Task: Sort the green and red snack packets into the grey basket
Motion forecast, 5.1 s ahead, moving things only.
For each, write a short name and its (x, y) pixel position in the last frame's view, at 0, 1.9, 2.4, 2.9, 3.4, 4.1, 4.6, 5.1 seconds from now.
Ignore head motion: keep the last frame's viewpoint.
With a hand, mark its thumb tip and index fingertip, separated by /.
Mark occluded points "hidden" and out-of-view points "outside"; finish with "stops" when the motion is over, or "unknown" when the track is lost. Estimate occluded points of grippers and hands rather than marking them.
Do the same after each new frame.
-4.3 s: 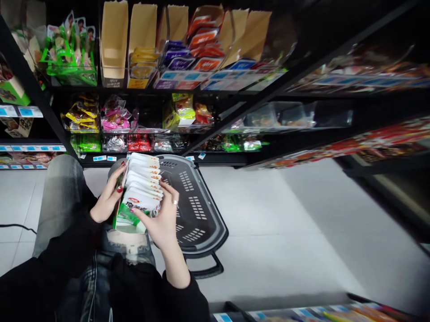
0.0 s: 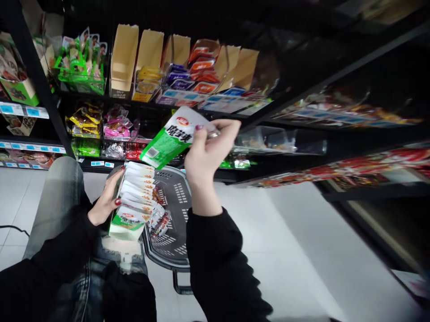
green and white snack display box: (132, 202) (135, 202) (137, 200) (135, 199) (135, 196) (135, 189) (130, 192) (136, 197)
green and white snack packet: (175, 138) hidden (142, 179) hidden hidden hidden hidden hidden
left hand: (119, 200)/(123, 170) (131, 217)/(135, 186) (127, 213)/(132, 183) (125, 209)/(130, 183) (124, 207)/(129, 181) (122, 198)/(123, 170) (131, 217)/(125, 172) (126, 215)/(138, 191)

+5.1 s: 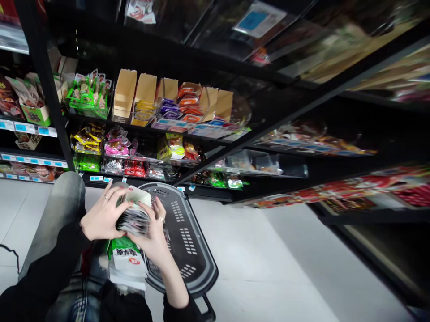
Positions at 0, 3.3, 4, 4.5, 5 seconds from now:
green and white snack display box: (134, 213) (139, 199) (134, 198) (132, 207) (139, 201)
left hand: (124, 230)/(136, 207) (132, 218)/(141, 184) (133, 219)/(138, 179) (130, 209)/(128, 185) (122, 218)/(141, 194)

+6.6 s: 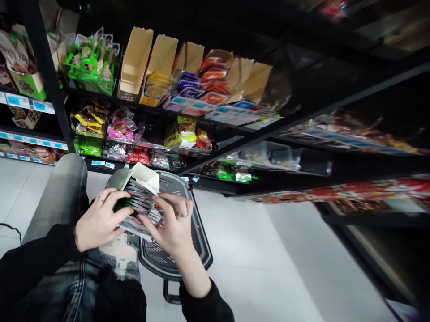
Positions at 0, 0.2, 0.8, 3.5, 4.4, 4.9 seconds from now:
green and white snack display box: (141, 190) (143, 190) (144, 187) (157, 131) (152, 126) (152, 126)
stack of green and white snack packets: (136, 224) (139, 226) (140, 227) (102, 169) (95, 178) (93, 176)
green and white snack packet: hidden hidden hidden (94, 176) (105, 179) (140, 179)
left hand: (123, 221)/(132, 210) (127, 225)/(136, 201) (132, 228)/(143, 210) (96, 172)/(99, 169) (99, 172)/(99, 170) (93, 172)/(97, 171)
right hand: (143, 211)/(152, 195) (145, 214)/(154, 199) (159, 205)/(159, 197) (162, 126)/(163, 127) (105, 182)/(109, 180) (130, 177)/(130, 178)

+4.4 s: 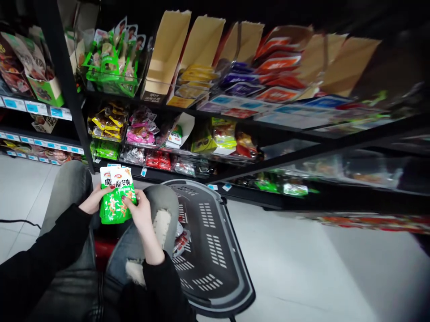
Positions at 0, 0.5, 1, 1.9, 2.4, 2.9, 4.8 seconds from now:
green and white snack packet: (122, 193) (166, 199) (160, 196) (137, 194) (130, 199) hidden hidden
green and white snack packet: hidden (107, 191) (101, 190) (102, 195) (110, 196) (114, 196) (135, 196)
left hand: (116, 186)/(115, 181) (109, 184)/(113, 184) (104, 181)/(115, 180) (106, 186)/(115, 185) (113, 188)/(121, 188) (118, 190)/(123, 188) (114, 192)/(120, 190)
right hand: (123, 197)/(127, 194) (154, 195)/(153, 196) (178, 191)/(147, 186) (141, 190)/(136, 196) (134, 190)/(129, 193) (116, 200)/(124, 193) (132, 194)/(129, 196)

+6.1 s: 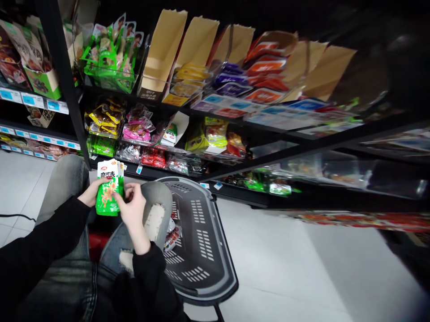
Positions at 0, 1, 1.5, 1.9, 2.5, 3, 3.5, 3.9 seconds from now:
stack of green and white snack packets: (110, 187) (109, 187) (107, 185) (108, 187) (109, 189) (111, 195) (112, 187) (107, 186)
green and white snack packet: (107, 188) (151, 189) (151, 186) (151, 185) (131, 188) (127, 195) hidden hidden
green and white snack packet: hidden (104, 188) (102, 186) (101, 188) (105, 189) (108, 196) (110, 193) (127, 190)
left hand: (111, 181)/(116, 181) (110, 178)/(116, 176) (106, 176)/(115, 174) (104, 176)/(119, 176) (110, 182)/(115, 179) (116, 191)/(119, 185) (116, 182)/(117, 181) (114, 178)/(115, 176)
right hand: (116, 191)/(124, 188) (153, 185)/(141, 185) (164, 183)/(144, 174) (164, 183)/(144, 174) (137, 185)/(134, 194) (134, 183)/(129, 185) (112, 191)/(121, 192) (130, 188)/(136, 186)

